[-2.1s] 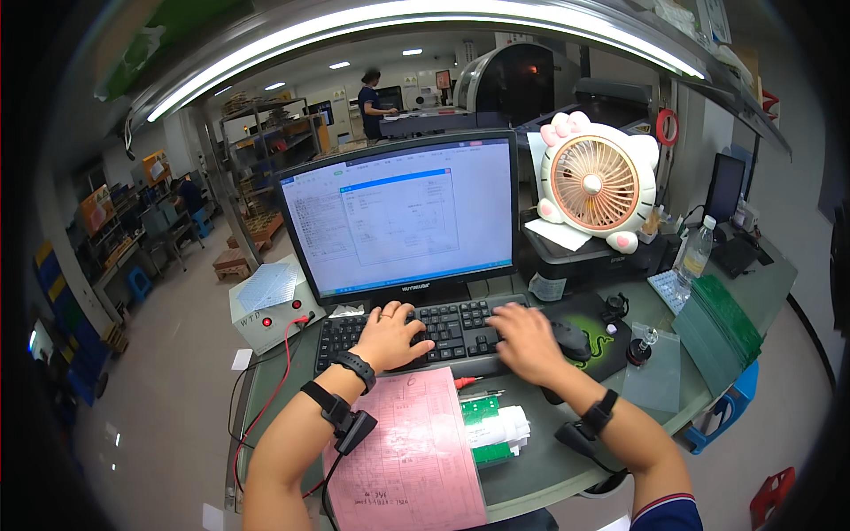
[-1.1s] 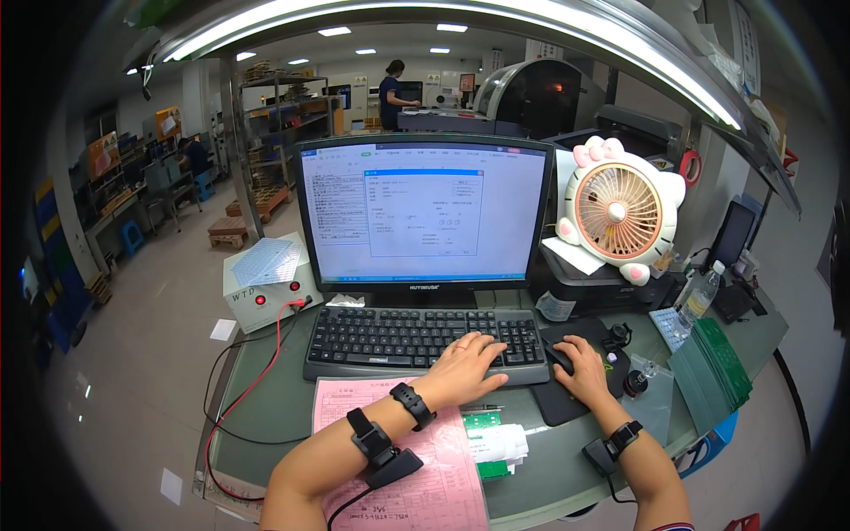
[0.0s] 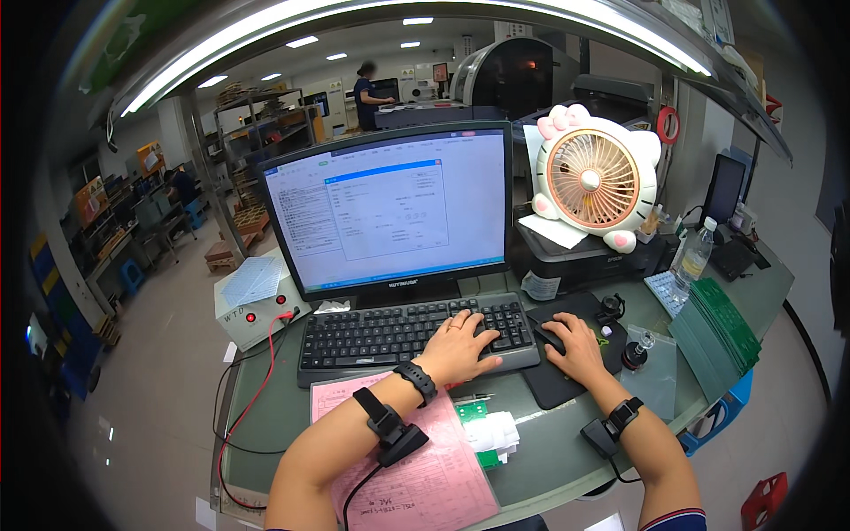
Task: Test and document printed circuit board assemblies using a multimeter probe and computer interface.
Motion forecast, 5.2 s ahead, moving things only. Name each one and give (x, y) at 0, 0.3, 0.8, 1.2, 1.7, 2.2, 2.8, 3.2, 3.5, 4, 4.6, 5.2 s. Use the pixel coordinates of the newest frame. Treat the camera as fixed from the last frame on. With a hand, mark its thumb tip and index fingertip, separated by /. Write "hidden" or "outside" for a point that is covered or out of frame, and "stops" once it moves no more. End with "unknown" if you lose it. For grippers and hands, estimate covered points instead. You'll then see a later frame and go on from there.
pink form in plastic sleeve: (405, 462) (405, 462) (405, 462) (405, 462) (405, 462) (398, 461) (338, 455) (315, 457) (366, 460) (415, 450) (417, 473) (417, 473)
green circuit board with white tag: (475, 431) (475, 431) (475, 431) (475, 431) (475, 431) (475, 431) (444, 430) (400, 411) (450, 412) (505, 367) (447, 418) (430, 437)
left hand: (499, 361)/(495, 331) (500, 360)/(495, 330) (501, 359)/(494, 331) (488, 354)/(482, 321) (304, 371)/(309, 360) (320, 415)/(320, 415) (271, 397)/(274, 395) (246, 396)/(249, 394) (292, 398)/(294, 397) (349, 387)/(350, 393) (327, 437)/(320, 427) (278, 446)/(265, 423)
right hand: (550, 350)/(549, 327) (551, 349)/(549, 328) (550, 349)/(550, 325) (551, 349)/(551, 329) (551, 350)/(550, 329) (552, 347)/(552, 318) (446, 478)/(422, 401) (393, 406)/(387, 392) (434, 397)/(426, 407) (582, 330)/(569, 337) (512, 377)/(507, 355) (453, 422)/(435, 398)

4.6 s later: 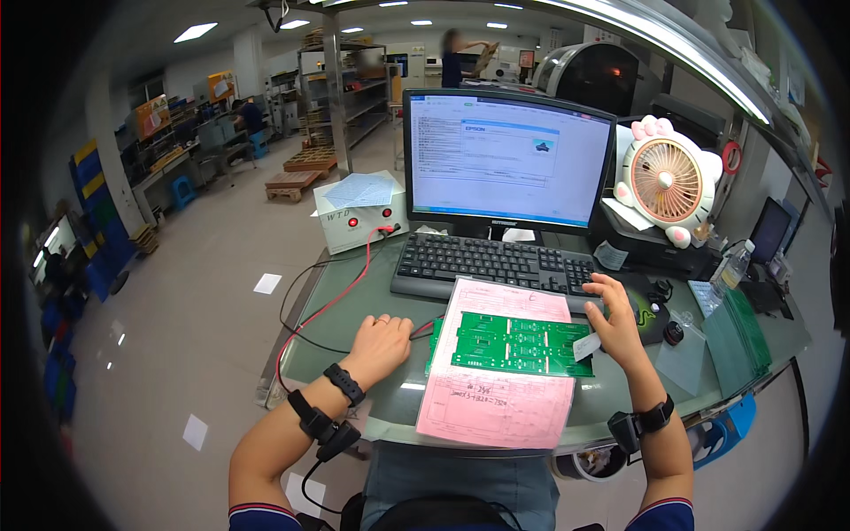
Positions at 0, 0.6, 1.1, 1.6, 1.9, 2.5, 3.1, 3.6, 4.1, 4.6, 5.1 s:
red test probe: (539, 310) (539, 310) (395, 294) (326, 269) (364, 287) (398, 319) (365, 350) (337, 377) (439, 371) (413, 404) (355, 357)
gray test probe with black lead: hidden (407, 328) (407, 328) (407, 328) (407, 328) (407, 328) (407, 328) (450, 323) (401, 329) (381, 354) (443, 328)
green pen: (551, 325) (551, 325) (551, 325) (381, 317) (446, 258) (558, 317) hidden hidden hidden hidden hidden
left hand: (406, 343)/(402, 332) (351, 345)/(343, 321) (362, 303)/(361, 302) (296, 294)/(300, 304) (323, 309)/(325, 313) (376, 329)/(382, 316) (339, 327)/(347, 316) (364, 409)/(383, 400) (433, 432)/(449, 426) (411, 394)/(424, 402) (358, 343)/(363, 350)
right hand: (591, 309)/(591, 290) (564, 315)/(557, 289) (443, 331)/(443, 326) (399, 319)/(398, 312) (479, 273)/(475, 264) (580, 324)/(576, 316) (479, 300)/(465, 299) (427, 327)/(419, 322) (386, 362)/(390, 358) (382, 370)/(398, 364) (427, 301)/(436, 324)

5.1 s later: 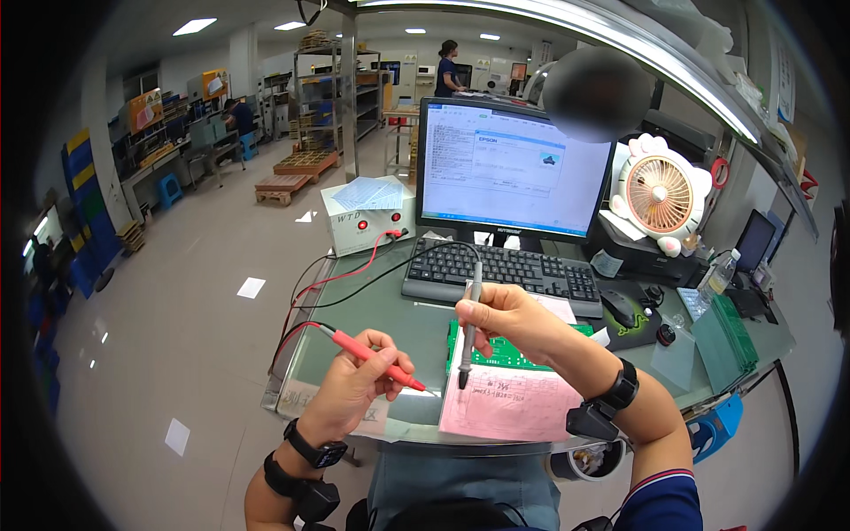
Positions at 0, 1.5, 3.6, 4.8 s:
red test probe: (377, 360) (390, 345) (381, 278) (383, 279)
gray test probe with black lead: (470, 328) (361, 299) (352, 270) (350, 270)
left hand: (386, 344)/(389, 351) (399, 332)/(401, 332) (384, 264)/(386, 262) (386, 264)/(387, 263)
right hand: (459, 301)/(464, 324) (559, 259)/(534, 263) (634, 293)/(627, 293) (626, 248)/(629, 248)

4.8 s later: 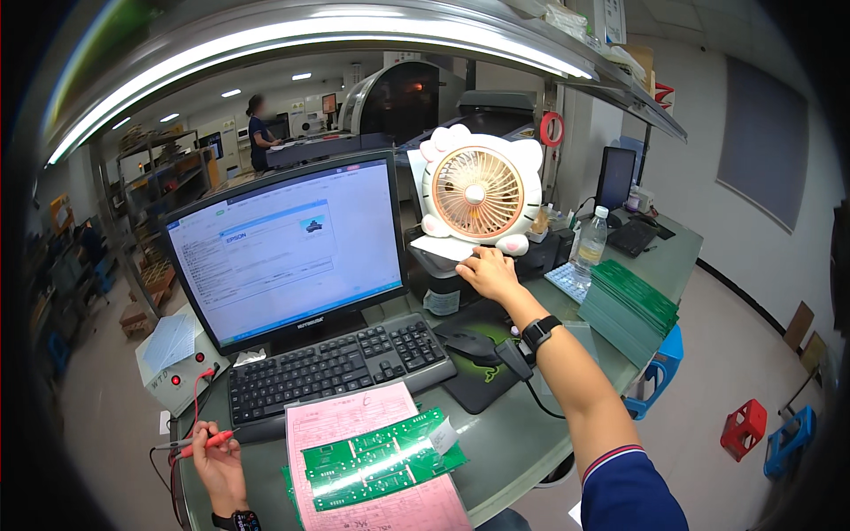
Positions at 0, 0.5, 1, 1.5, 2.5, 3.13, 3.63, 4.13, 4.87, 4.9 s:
red test probe: (207, 443) (208, 444) (211, 443) (212, 444) (220, 450) (218, 450) (220, 448) (220, 446) (254, 484) (260, 480)
gray test probe with black lead: (179, 443) (179, 444) (181, 444) (180, 444) (190, 422) (190, 426) (193, 424) (192, 424) (247, 446) (249, 447)
left hand: (201, 428)/(203, 425) (203, 430)/(204, 425) (204, 429)/(206, 425) (204, 431)/(207, 428) (213, 422)/(221, 423) (211, 424)/(219, 425) (214, 423)/(223, 423) (215, 422)/(224, 422) (248, 455)/(246, 474) (247, 454)/(244, 473)
right hand: (459, 271)/(464, 267) (461, 254)/(469, 238) (510, 230)/(523, 227) (500, 243)/(515, 232) (525, 264)/(526, 260) (514, 318)/(508, 306) (516, 323)/(512, 308) (504, 384)/(505, 382) (537, 352)/(534, 342) (529, 340)/(525, 330)

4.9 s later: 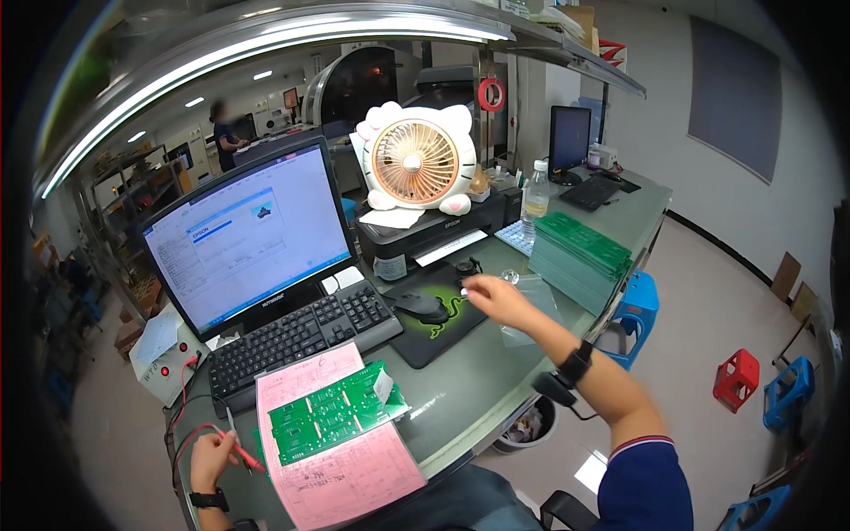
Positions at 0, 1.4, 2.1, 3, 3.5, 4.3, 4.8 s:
gray test probe with black lead: (231, 423) (226, 441) stops
white printed sheet: (450, 247) (450, 247) (456, 246) (460, 247) (464, 248) stops
left hand: (229, 430)/(229, 450) (190, 414)/(200, 422) stops
right hand: (472, 295)/(469, 286) (470, 250)/(472, 244) (464, 260)/(473, 242) (461, 259)/(470, 243) (463, 252)/(469, 243) (472, 246)/(462, 241) (472, 245)/(462, 241)

